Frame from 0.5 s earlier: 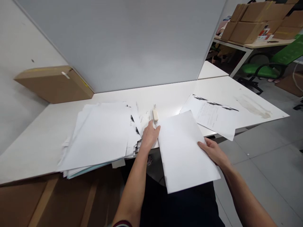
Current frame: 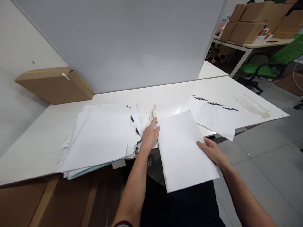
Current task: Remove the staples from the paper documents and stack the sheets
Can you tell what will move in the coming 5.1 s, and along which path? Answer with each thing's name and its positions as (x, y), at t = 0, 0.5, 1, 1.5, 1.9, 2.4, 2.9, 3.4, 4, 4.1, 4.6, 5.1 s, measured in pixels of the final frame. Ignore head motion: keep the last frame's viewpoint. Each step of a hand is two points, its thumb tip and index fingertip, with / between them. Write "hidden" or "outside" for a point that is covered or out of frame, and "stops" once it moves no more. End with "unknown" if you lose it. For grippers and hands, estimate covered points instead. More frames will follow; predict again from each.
blank white paper set: (186, 150) (191, 149) (114, 138) (103, 138) stops
white paper set with black edge marks: (212, 115) (212, 115) (212, 115) (212, 115) (212, 115) (213, 115) (174, 145) (166, 144) (170, 144) (170, 144) (169, 143) (162, 152)
right hand: (198, 142)/(195, 142) (205, 142)/(202, 139) (149, 125)/(146, 126) (144, 129)/(145, 129) (188, 117)/(191, 111) (191, 114)/(189, 115) (212, 151)/(207, 154) (187, 116)/(188, 112) (187, 116)/(187, 119) (188, 117)/(187, 120) (256, 94)/(247, 89) (189, 106)/(188, 108)

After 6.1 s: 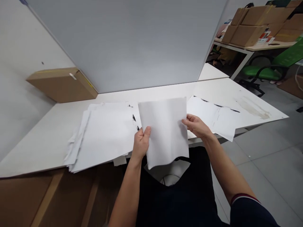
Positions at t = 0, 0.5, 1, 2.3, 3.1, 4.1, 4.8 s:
white paper set with black edge marks: (165, 131) (168, 109) (168, 100) (192, 152) (186, 150) (193, 140) (105, 133)
left hand: (150, 127)/(152, 125) (149, 119)/(149, 116) (149, 118)/(149, 116) (157, 128)/(150, 120) (153, 126)/(154, 117) (153, 126)/(152, 116) (156, 124)/(153, 118)
right hand: (183, 118)/(181, 116) (192, 106)/(189, 100) (192, 111)/(188, 109) (198, 134)/(198, 137) (194, 140)/(191, 141) (203, 132)/(200, 130) unknown

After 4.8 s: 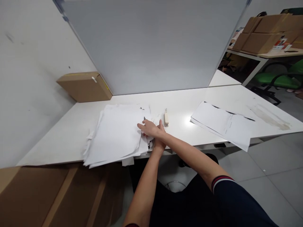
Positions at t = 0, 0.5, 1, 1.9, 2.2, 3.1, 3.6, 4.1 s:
blank white paper set: (223, 124) (223, 124) (226, 122) (219, 110) (229, 115) (193, 140) (193, 146) (188, 143)
left hand: (167, 127)/(164, 121) (164, 129)/(162, 119) (165, 129)/(163, 120) (164, 128)/(163, 120) (175, 126)/(166, 114) (169, 131)/(170, 130) (168, 130)/(172, 131) (166, 131)/(169, 133)

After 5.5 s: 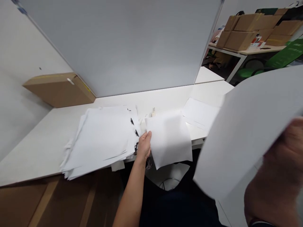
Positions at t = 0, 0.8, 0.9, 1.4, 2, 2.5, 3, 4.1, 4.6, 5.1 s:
blank white paper set: (169, 139) (169, 145) (169, 145) (167, 136) (171, 111) (168, 108) (186, 162) (183, 152) (124, 135) (107, 135)
left hand: (153, 130)/(155, 130) (152, 131)/(154, 130) (152, 131)/(154, 130) (148, 122)/(151, 121) (150, 116)/(151, 111) (144, 112)/(147, 108) (154, 134)/(147, 125) (149, 131)/(154, 122) unknown
right hand: (289, 124)/(279, 137) (185, 127)/(188, 134) (185, 127)/(186, 131) (191, 120)/(186, 117) (187, 114)/(185, 110) (188, 119)/(185, 116) (194, 150)/(191, 151) (193, 144)/(192, 144) (147, 122)/(146, 124) (141, 127)/(141, 128)

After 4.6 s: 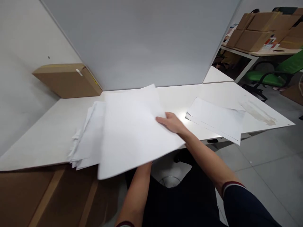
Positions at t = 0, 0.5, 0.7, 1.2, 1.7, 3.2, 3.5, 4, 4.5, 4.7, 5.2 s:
blank white paper set: (135, 129) (116, 128) stops
printed form paper set: (217, 119) (217, 119) (217, 119) (220, 119) (224, 110) (187, 147) (189, 150) (198, 114) (185, 112) (190, 102) (187, 126)
right hand: (156, 119)/(155, 120) (149, 123)/(149, 124) (194, 115)/(196, 113) (191, 113)/(190, 113) (249, 105)/(251, 105) (202, 141)/(199, 139) (202, 142)/(201, 138) (205, 121)/(203, 115) (195, 126)/(192, 122) (207, 120)/(203, 117) (209, 118)/(211, 124)

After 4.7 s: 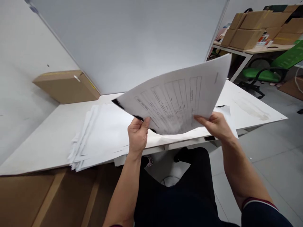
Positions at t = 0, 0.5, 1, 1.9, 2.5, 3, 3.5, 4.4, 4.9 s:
printed form paper set: (174, 102) (177, 124) (192, 131) (183, 150) (187, 143) (119, 127) (106, 131) stops
white paper set with black edge marks: (224, 115) (224, 115) (224, 115) (224, 115) (224, 115) (224, 115) (224, 115) (196, 116) (177, 122)
left hand: (149, 120)/(147, 115) (160, 132)/(160, 127) (151, 123)/(152, 122) (151, 128)/(155, 118) (151, 129)/(155, 118) unknown
right hand: (196, 118)/(192, 115) (199, 116)/(201, 121) (206, 127)/(206, 130) (193, 146)/(190, 147) (199, 142)/(198, 144) (142, 123)/(139, 124) (152, 125)/(151, 125) (185, 126)/(183, 127) (197, 128)/(199, 130)

